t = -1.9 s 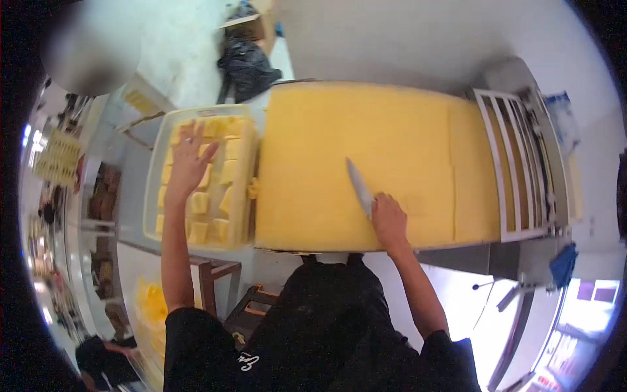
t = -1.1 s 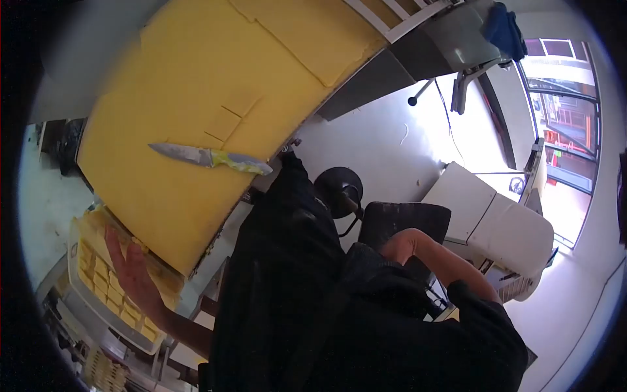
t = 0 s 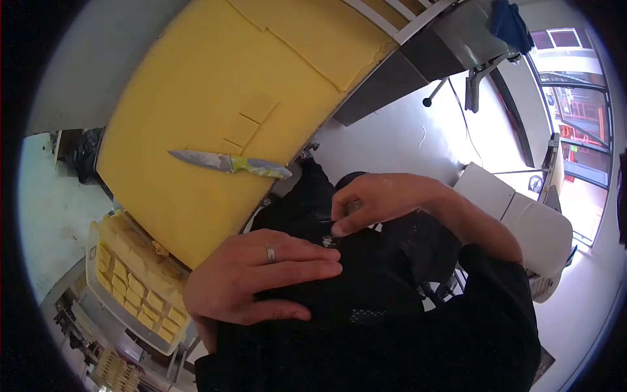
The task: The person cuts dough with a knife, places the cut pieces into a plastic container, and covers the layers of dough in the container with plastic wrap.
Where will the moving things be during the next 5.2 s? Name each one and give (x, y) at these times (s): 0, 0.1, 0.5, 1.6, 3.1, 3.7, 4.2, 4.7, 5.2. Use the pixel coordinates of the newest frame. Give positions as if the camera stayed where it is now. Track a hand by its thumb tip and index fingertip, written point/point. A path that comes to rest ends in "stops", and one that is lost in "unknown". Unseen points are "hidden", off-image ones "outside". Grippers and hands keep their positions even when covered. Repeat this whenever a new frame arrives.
left hand: (304, 322)/(333, 270) (299, 317)/(326, 266) (293, 314)/(316, 260) (292, 315)/(310, 273) (295, 358)/(306, 358) (300, 375)/(314, 377) (288, 375)/(306, 377) (284, 377)/(295, 377) (303, 356)/(302, 337)
right hand: (342, 234)/(352, 226) (376, 238)/(373, 229) (415, 276)/(405, 257) (268, 218)/(291, 245) (381, 273)/(404, 263) (380, 281)/(406, 270) (373, 287)/(404, 276) (366, 283)/(396, 272) (369, 285)/(396, 273)

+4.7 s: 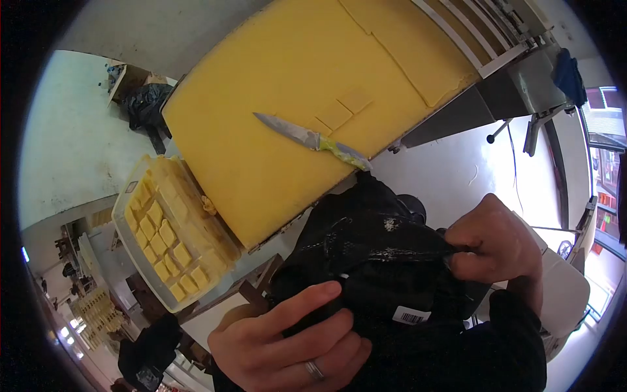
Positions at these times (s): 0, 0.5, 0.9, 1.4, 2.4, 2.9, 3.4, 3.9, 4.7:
small black device with barcode label: (395, 292) (395, 292) (395, 292) (395, 292) (395, 292) (398, 265) (399, 251) (405, 259) (415, 238)
left hand: (351, 346)/(368, 346) (382, 323)/(397, 295) (352, 356)/(370, 346) (319, 371)/(342, 357) (320, 359)/(347, 350) (319, 358)/(348, 350) (318, 358)/(350, 346) (322, 356)/(354, 349) (338, 359)/(366, 348)
right hand: (452, 258)/(475, 254) (455, 260)/(476, 254) (455, 258)/(477, 250) (452, 244)/(472, 245) (417, 309)/(410, 241) (424, 296)/(401, 234) (431, 281)/(403, 224) (435, 288)/(402, 230) (442, 261)/(407, 218)

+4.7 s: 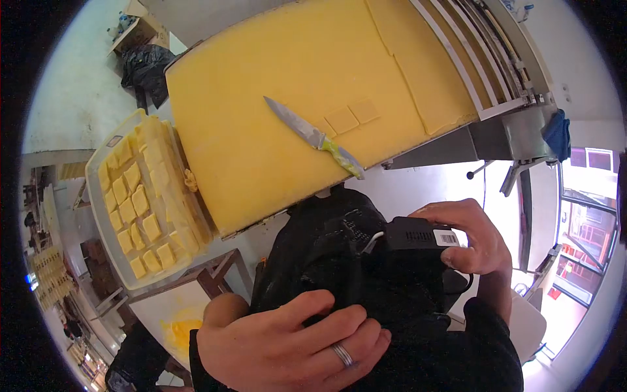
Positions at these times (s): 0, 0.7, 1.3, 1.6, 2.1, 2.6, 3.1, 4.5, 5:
small black device with barcode label: (419, 241) (423, 238) (400, 285) (396, 286) (407, 296) (418, 307) (409, 311) (412, 304) (412, 304)
left hand: (355, 349)/(386, 336) (358, 346)/(387, 336) (364, 354)/(399, 347) (361, 351)/(395, 341) (358, 239)/(368, 226) (369, 261)/(385, 241) (375, 257)/(391, 240) (372, 258)/(386, 241) (366, 252)/(380, 237)
right hand: (445, 261)/(417, 222) (442, 254)/(426, 228) (430, 308)/(411, 252) (429, 304)/(408, 254) (443, 289)/(414, 262) (442, 334)/(439, 331) (455, 348)/(440, 344) (464, 278)/(472, 263) (438, 298)/(439, 260)

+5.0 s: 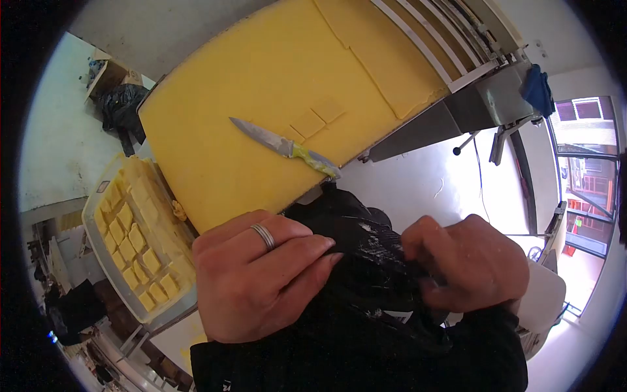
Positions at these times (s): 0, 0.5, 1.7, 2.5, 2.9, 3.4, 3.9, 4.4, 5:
kitchen knife with green handle: (287, 148) (287, 148) (287, 148) (287, 148) (287, 148) (287, 148) (287, 148) (282, 140) (282, 70)
left hand: (321, 256)/(328, 239) (319, 259)/(322, 239) (260, 280)/(248, 272) (196, 317)/(187, 308) (296, 296)/(312, 273) (311, 233)/(325, 219) (248, 209)/(251, 200) (243, 265)/(239, 256) (223, 365)/(221, 364)
right hand: (422, 290)/(411, 251) (420, 268)/(407, 236) (258, 248)/(260, 236) (449, 251)/(435, 244) (315, 249)/(296, 236) (465, 280)/(459, 270) (380, 210)/(374, 204) (289, 152)/(281, 128) (277, 77)/(271, 61)

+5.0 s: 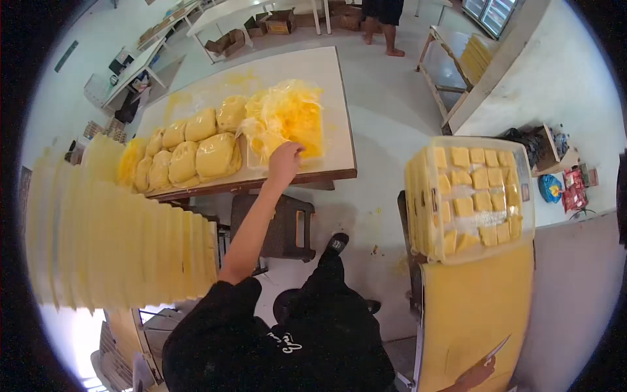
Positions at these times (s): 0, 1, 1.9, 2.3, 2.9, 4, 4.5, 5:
sheet of clear yellowish plastic wrap: (292, 132) (385, 73) (447, 151) (415, 172) (413, 187) (477, 199) stops
left hand: (300, 154)/(302, 149) (394, 33)/(394, 37) (376, 129)/(372, 115) (418, 160)/(438, 130) (395, 127)/(394, 123) (511, 154)/(512, 154) (513, 162)/(513, 159) (504, 179)/(515, 172)
right hand: (486, 356)/(495, 354) (408, 112)/(416, 94) (517, 152)/(517, 153) (414, 151)/(416, 150) (443, 219)/(444, 225) (521, 240)/(521, 242) (528, 232)/(527, 232) (514, 230)/(513, 231)

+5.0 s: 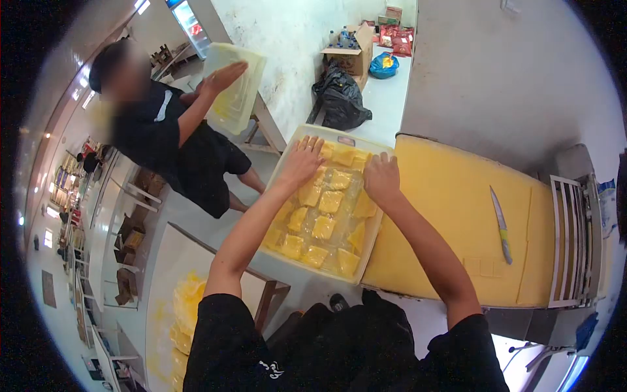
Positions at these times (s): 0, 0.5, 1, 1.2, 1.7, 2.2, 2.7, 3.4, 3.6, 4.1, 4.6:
left hand: (321, 164)/(319, 145) (270, 230)/(270, 230) (271, 233)/(269, 233) (273, 238)/(271, 237) (271, 235)/(268, 236) (293, 204)/(291, 201) (325, 165)/(318, 149) (298, 224)/(291, 204) (341, 256)/(338, 231) (472, 272)/(475, 258) (468, 277)/(463, 268)
right hand: (371, 177)/(373, 175) (348, 266)/(340, 262) (345, 268)/(347, 268) (345, 270)/(345, 270) (345, 268)/(345, 267) (345, 237)/(349, 231) (358, 178)/(369, 166) (479, 284)/(480, 278) (489, 313)/(490, 307) (510, 247)/(515, 235) (505, 237)/(507, 228)

